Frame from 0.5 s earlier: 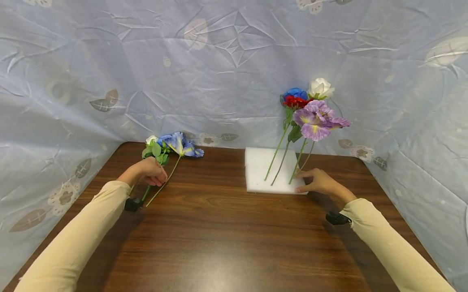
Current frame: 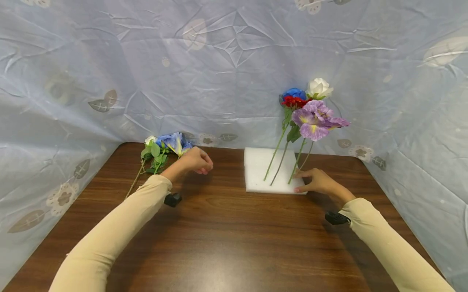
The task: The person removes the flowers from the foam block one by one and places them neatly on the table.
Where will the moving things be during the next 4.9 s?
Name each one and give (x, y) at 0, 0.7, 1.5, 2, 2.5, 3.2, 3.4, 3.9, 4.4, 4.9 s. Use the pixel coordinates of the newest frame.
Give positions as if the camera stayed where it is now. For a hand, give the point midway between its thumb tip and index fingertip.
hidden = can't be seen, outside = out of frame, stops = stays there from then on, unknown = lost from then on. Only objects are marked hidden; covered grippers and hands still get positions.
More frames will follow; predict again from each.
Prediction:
purple iris flower: (314, 136) (314, 136) (314, 136) (314, 139) (313, 141) (313, 135) (314, 126) (291, 92) (230, 100) (209, 115)
left hand: (212, 167) (293, 160) (304, 157) (307, 159) (306, 160) (309, 155) (308, 154) (285, 139) (229, 138) (203, 149)

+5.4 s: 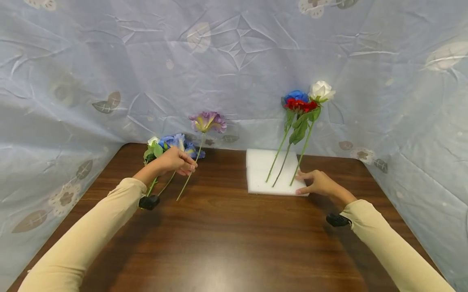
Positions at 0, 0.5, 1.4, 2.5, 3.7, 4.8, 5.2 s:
purple iris flower: (203, 136) (197, 146) (191, 151) stops
left hand: (195, 167) (190, 174) (184, 178) (182, 178) (194, 168) (270, 173) (274, 178)

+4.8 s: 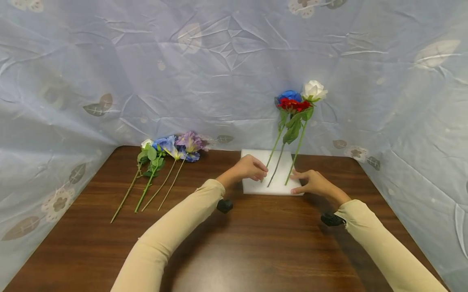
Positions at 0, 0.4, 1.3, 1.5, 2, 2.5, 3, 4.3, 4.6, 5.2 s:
red flower with broad leaf: (290, 134) (290, 134) (290, 134) (290, 133) (293, 131) (295, 128) (293, 124) (249, 121) (235, 125) (216, 137)
left hand: (265, 173) (269, 178) (271, 180) (271, 180) (273, 178) (274, 176) (272, 173) (222, 170) (210, 174) (192, 186)

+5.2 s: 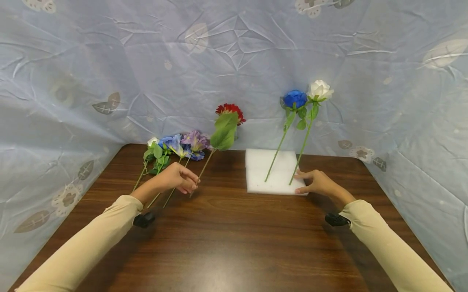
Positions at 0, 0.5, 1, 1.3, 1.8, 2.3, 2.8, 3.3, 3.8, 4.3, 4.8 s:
red flower with broad leaf: (222, 136) (215, 143) (207, 147) (206, 149) (207, 152) (208, 156) (206, 160) stops
left hand: (197, 184) (190, 190) (189, 192) (189, 192) (191, 193) (190, 193) (183, 192) stops

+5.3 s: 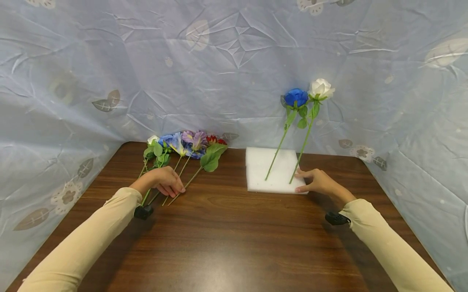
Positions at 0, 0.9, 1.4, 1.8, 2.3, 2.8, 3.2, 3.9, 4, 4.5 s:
left hand: (184, 190) (193, 174) (225, 161) (254, 155) (270, 159) (272, 165) (271, 169) (272, 170) (272, 170) (273, 166)

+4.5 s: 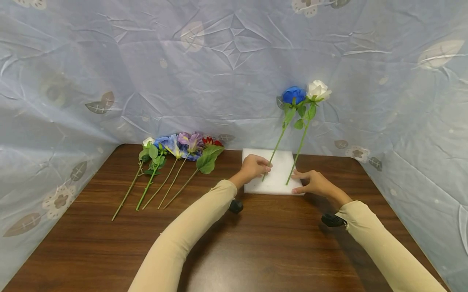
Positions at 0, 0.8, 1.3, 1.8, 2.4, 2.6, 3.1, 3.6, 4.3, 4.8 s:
blue rose: (286, 124) (282, 121) (266, 117) (241, 112) (218, 112) (210, 112) (194, 114) (172, 116) (141, 121) (131, 132)
left hand: (270, 167) (266, 167) (252, 165) (231, 163) (207, 163) (199, 162) (182, 163) (163, 166) (134, 171) (117, 180)

